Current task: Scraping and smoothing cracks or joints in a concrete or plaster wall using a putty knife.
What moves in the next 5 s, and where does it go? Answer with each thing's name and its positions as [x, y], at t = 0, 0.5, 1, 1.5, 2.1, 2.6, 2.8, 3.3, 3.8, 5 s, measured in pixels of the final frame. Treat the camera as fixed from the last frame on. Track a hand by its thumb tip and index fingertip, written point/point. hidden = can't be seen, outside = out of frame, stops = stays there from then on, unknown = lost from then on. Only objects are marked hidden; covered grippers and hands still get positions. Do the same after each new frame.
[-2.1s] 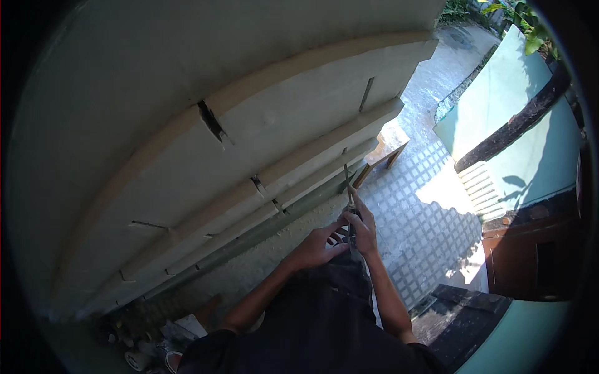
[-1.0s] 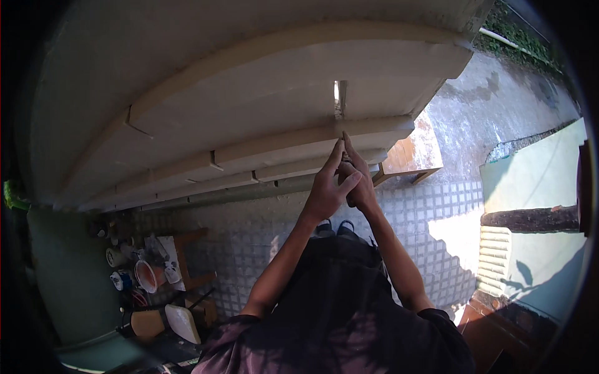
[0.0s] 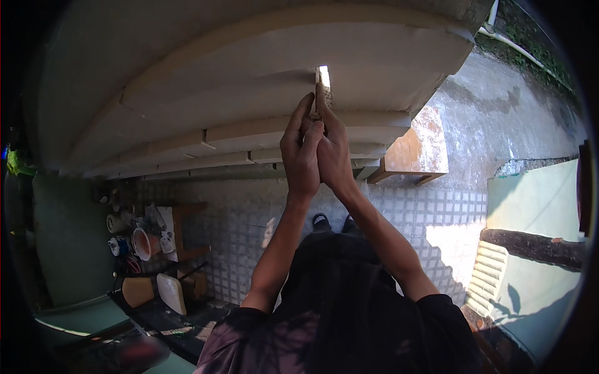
narrow putty knife with dark handle: [315, 114] [321, 104] [323, 113] [342, 129] [350, 118] [352, 123] [354, 135] [355, 128] [364, 120] [361, 111]
left hand: [315, 124]/[310, 98] [320, 115]/[320, 93] [324, 128]/[323, 104] [346, 141]/[335, 117] [373, 135]/[337, 94] [375, 143]/[337, 99] [372, 151]/[337, 113] [368, 133]/[335, 109] [364, 115]/[328, 107] [370, 99]/[323, 98]
right hand: [311, 126]/[320, 91] [314, 119]/[324, 83] [315, 128]/[323, 92] [340, 142]/[342, 116] [344, 131]/[349, 102] [343, 134]/[348, 105] [346, 144]/[350, 122] [360, 153]/[355, 134] [386, 142]/[358, 125] [387, 131]/[371, 110]

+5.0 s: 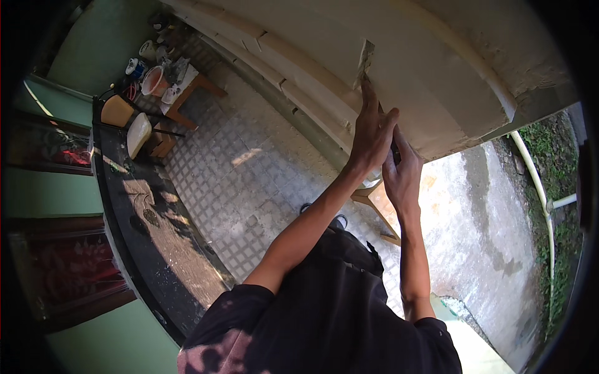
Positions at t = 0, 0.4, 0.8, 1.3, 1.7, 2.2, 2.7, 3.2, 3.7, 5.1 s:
narrow putty knife with dark handle: [382, 117] [385, 119] [386, 122] [393, 132] [388, 131] [387, 135] [380, 125] [381, 121] [391, 131] [391, 136]
left hand: [397, 114]/[366, 83] [401, 124]/[369, 91] [403, 126]/[368, 92] [409, 140]/[377, 105] [405, 136]/[372, 104] [402, 147]/[371, 112] [396, 132]/[365, 101] [399, 132]/[366, 96] [407, 146]/[375, 102] [410, 148]/[377, 112]
right hand: [387, 150]/[391, 125] [390, 154]/[394, 134] [390, 152]/[394, 138] [395, 161]/[401, 143] [388, 157]/[391, 148] [387, 165]/[388, 154] [380, 152]/[383, 140] [382, 151]/[386, 134] [388, 158]/[397, 139] [394, 163]/[398, 147]

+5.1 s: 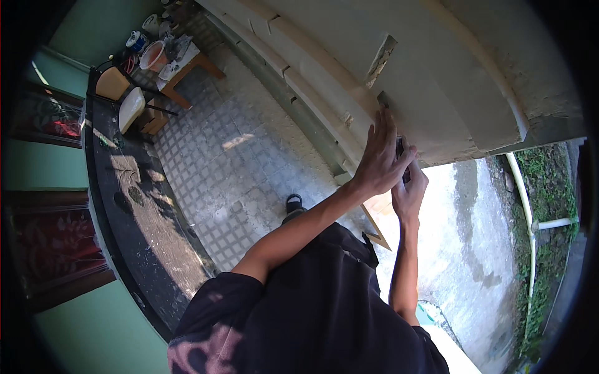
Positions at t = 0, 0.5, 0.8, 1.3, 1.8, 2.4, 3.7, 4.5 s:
narrow putty knife with dark handle: [396, 136] [401, 137] [392, 116] [371, 139] [370, 138] [294, 121] [240, 3] outside
left hand: [414, 150]/[385, 110] [417, 156]/[389, 112] [407, 127]/[378, 90] [382, 150]/[364, 107] [383, 160]/[355, 112] [305, 144]/[287, 108] [224, 24]/[238, 2] outside
right hand: [396, 163]/[401, 148] [397, 163]/[401, 150] [388, 145]/[393, 131] [367, 175]/[378, 146] [371, 175]/[376, 145] [284, 151]/[298, 118] [224, 9]/outside outside

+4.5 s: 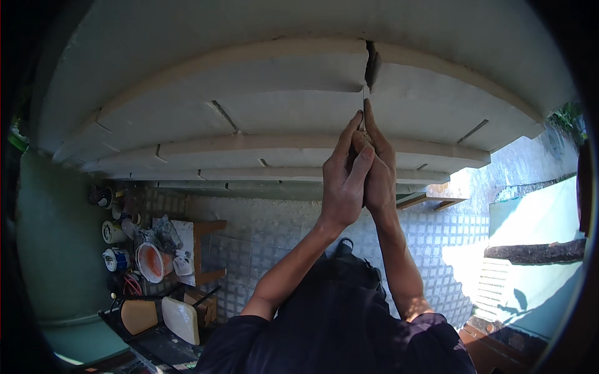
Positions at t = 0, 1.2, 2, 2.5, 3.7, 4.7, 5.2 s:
narrow putty knife with dark handle: [363, 129] [358, 134] [363, 139] [364, 131] [354, 123] [351, 123] [355, 116]
left hand: [369, 150]/[357, 117] [367, 146]/[355, 116] [382, 163]/[359, 122] [390, 158]/[357, 115] [368, 141]/[350, 117] [372, 144]/[347, 117] [375, 145]/[350, 112]
right hand: [359, 139]/[363, 107] [350, 134]/[355, 110] [359, 143]/[362, 113] [361, 139]/[361, 113] [352, 136]/[356, 104] [347, 134]/[351, 106] [348, 126]/[353, 97]

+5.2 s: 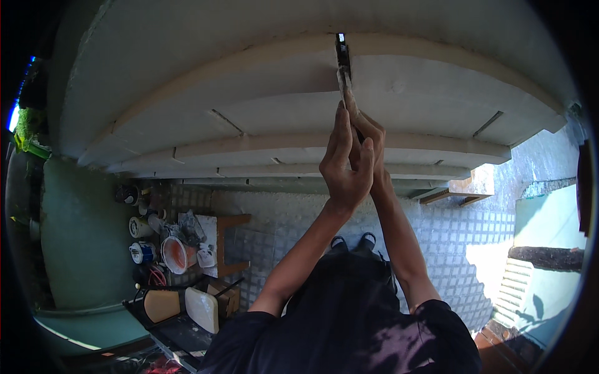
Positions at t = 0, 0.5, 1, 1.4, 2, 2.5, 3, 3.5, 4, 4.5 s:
narrow putty knife with dark handle: [348, 112] [351, 119] [353, 118] [350, 120] [355, 117] [356, 109] [355, 110] [352, 111] [355, 115] [354, 123]
left hand: [370, 142]/[342, 110] [373, 149]/[345, 117] [371, 149]/[344, 116] [366, 152]/[341, 120] [372, 152]/[346, 117] [373, 147]/[348, 112] [371, 145]/[346, 110] [371, 146]/[345, 109] [372, 154]/[349, 120] [369, 158]/[350, 126]
right hand: [344, 123]/[346, 92] [348, 127]/[348, 97] [347, 125]/[347, 96] [345, 129]/[347, 98] [350, 128]/[350, 98] [351, 120]/[350, 87] [349, 121]/[350, 87] [349, 118]/[352, 83] [349, 128]/[351, 96] [349, 135]/[351, 102]

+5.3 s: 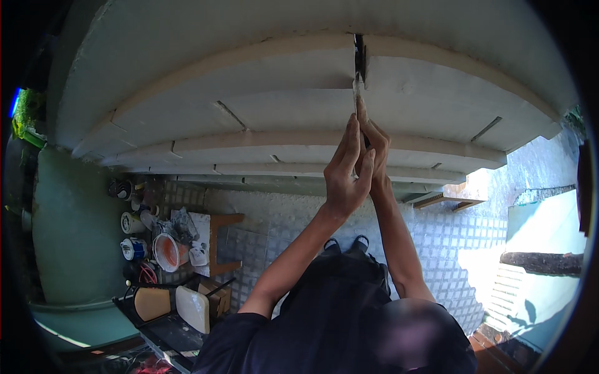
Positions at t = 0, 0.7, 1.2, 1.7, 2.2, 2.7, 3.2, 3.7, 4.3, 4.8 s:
narrow putty knife with dark handle: [358, 119] [362, 117] [361, 121] [361, 115] [362, 107] [359, 111] [361, 105] [359, 114] [354, 109] [354, 110]
left hand: [370, 155]/[355, 121] [378, 155]/[360, 121] [378, 158]/[361, 126] [379, 157]/[362, 123] [379, 152]/[361, 117] [378, 156]/[355, 119] [378, 152]/[354, 112] [376, 148]/[351, 112] [360, 120]/[348, 101] [356, 123]/[348, 106]
right hand: [353, 129]/[359, 98] [356, 128]/[359, 97] [355, 130]/[358, 98] [354, 121]/[358, 89] [354, 111]/[359, 76] [355, 118]/[358, 82] [355, 115]/[358, 76] [353, 119]/[356, 89] stops

